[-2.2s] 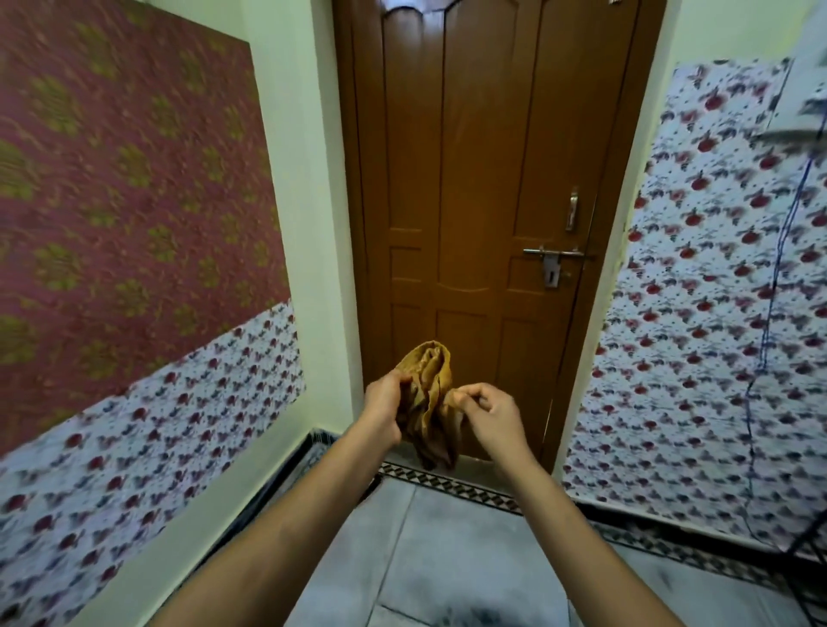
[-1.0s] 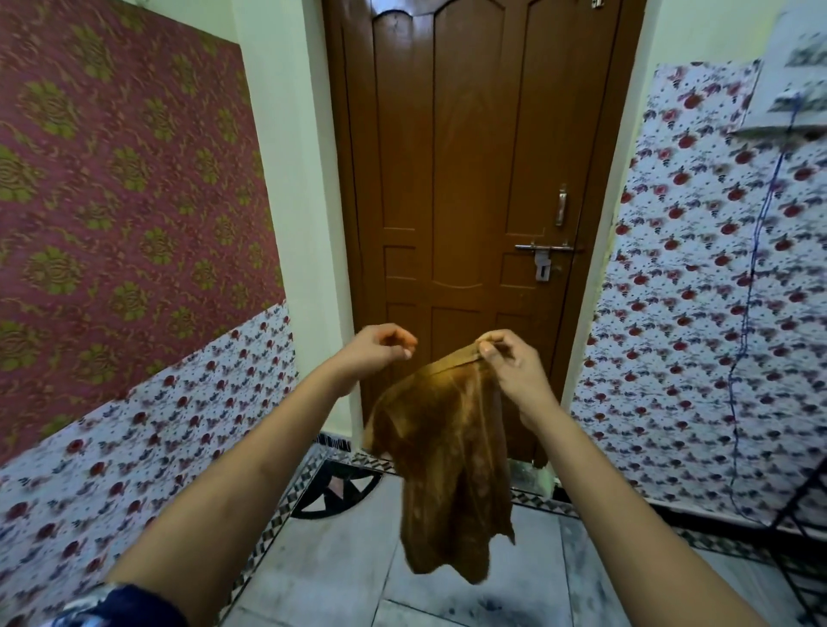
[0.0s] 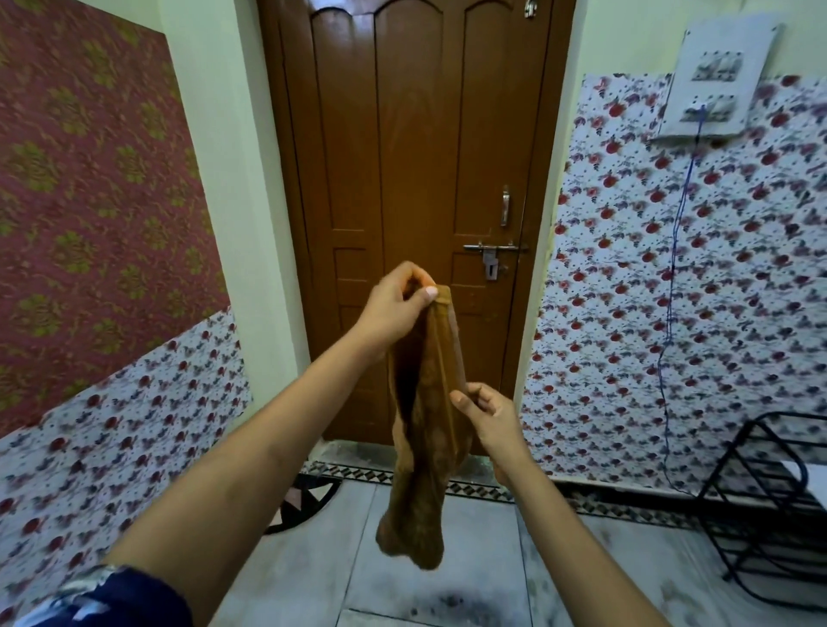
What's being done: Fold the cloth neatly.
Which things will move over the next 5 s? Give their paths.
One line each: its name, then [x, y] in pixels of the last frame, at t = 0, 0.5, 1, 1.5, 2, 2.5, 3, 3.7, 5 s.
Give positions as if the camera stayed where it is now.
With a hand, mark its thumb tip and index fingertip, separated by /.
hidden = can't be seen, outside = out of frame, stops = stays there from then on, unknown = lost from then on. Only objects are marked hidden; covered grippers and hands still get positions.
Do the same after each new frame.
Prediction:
mustard brown patterned cloth: [424, 420] [389, 390] [383, 445] [408, 505] [396, 517] [397, 516] [395, 499] [391, 501] [372, 436]
left hand: [436, 285]/[436, 287] [373, 218]/[385, 214] [312, 286]/[323, 282] [337, 399]/[344, 381] [368, 442]/[378, 423] [391, 432]/[395, 416] [393, 427]/[397, 412] [390, 409]/[398, 402] [297, 345]/[306, 337]
right hand: [453, 392]/[448, 393] [424, 479]/[421, 483] [482, 473]/[479, 486] [435, 443]/[436, 448] [433, 460]/[430, 440] [418, 455]/[406, 431] [411, 430]/[410, 425] [402, 434]/[400, 434] [462, 404]/[467, 395]

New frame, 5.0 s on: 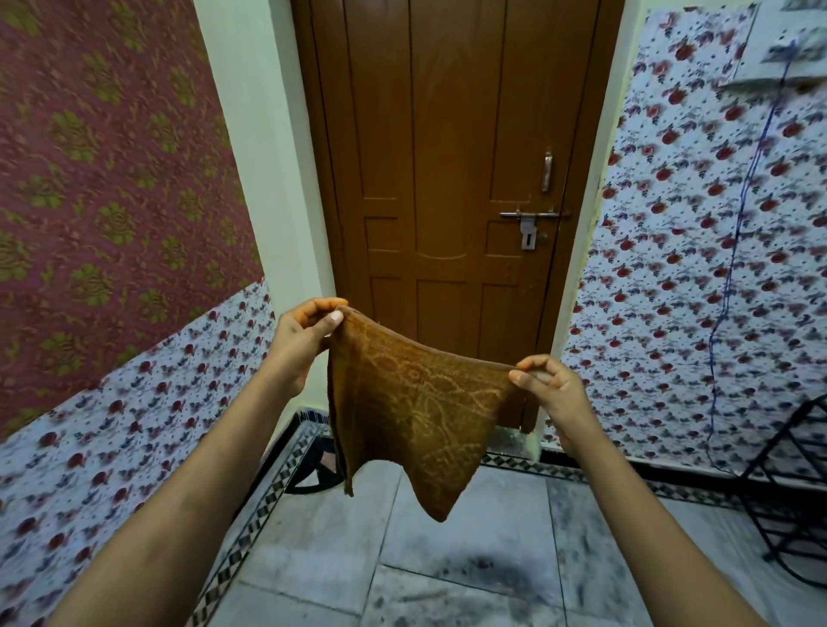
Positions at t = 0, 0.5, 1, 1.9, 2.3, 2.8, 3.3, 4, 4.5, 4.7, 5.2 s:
mustard brown patterned cloth: [416, 407] [426, 435] [436, 471] [402, 439] [446, 430] [429, 442] [404, 371] [437, 438] [442, 433] [434, 435] [423, 444]
left hand: [338, 314]/[348, 305] [368, 347]/[369, 347] [435, 382]/[429, 377] [383, 340]/[398, 335] [413, 360]/[408, 354] [458, 348]/[451, 353] [399, 259]/[393, 259] [474, 380]/[472, 369] [450, 373]/[450, 378] [416, 381]/[417, 385] [390, 397]/[391, 410]
right hand: [509, 376]/[515, 367] [485, 372]/[494, 360] [451, 380]/[464, 372] [447, 385]/[446, 373] [438, 358]/[434, 350] [456, 373]/[452, 364] [441, 440]/[447, 431] [464, 410]/[417, 413] [482, 429]/[437, 422] [487, 421]/[439, 418] [487, 404]/[425, 417]

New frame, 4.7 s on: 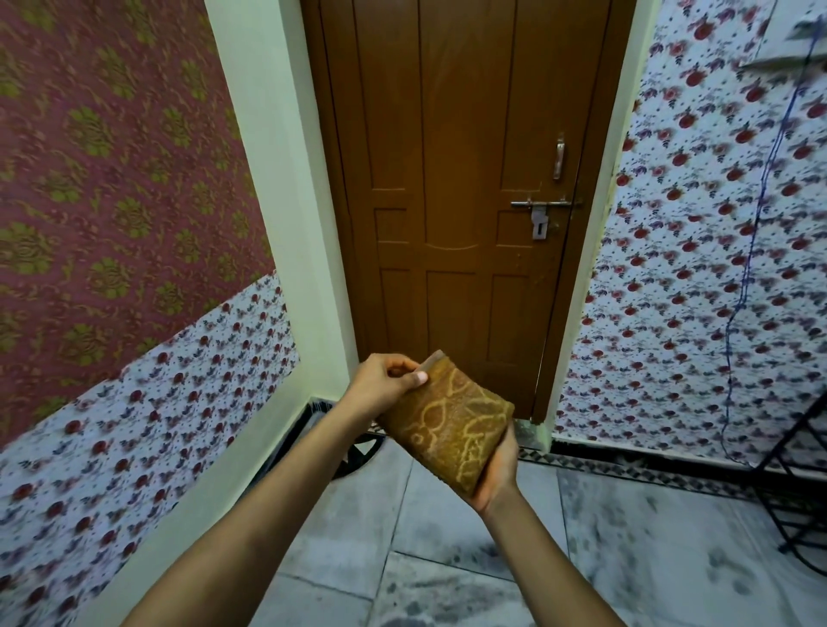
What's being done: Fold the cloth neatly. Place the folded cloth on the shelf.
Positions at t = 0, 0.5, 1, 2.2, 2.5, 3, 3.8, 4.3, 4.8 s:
mustard brown patterned cloth: [448, 421] [437, 430] [444, 412] [706, 524] outside outside outside outside outside
left hand: [431, 368]/[431, 372] [405, 384]/[406, 397] [429, 397]/[425, 410] [666, 488]/[661, 483] [824, 487]/[814, 481] outside outside outside outside
right hand: [501, 408]/[453, 405] [501, 391]/[439, 404] [459, 396]/[460, 392] [731, 509]/[721, 506] outside outside outside outside outside

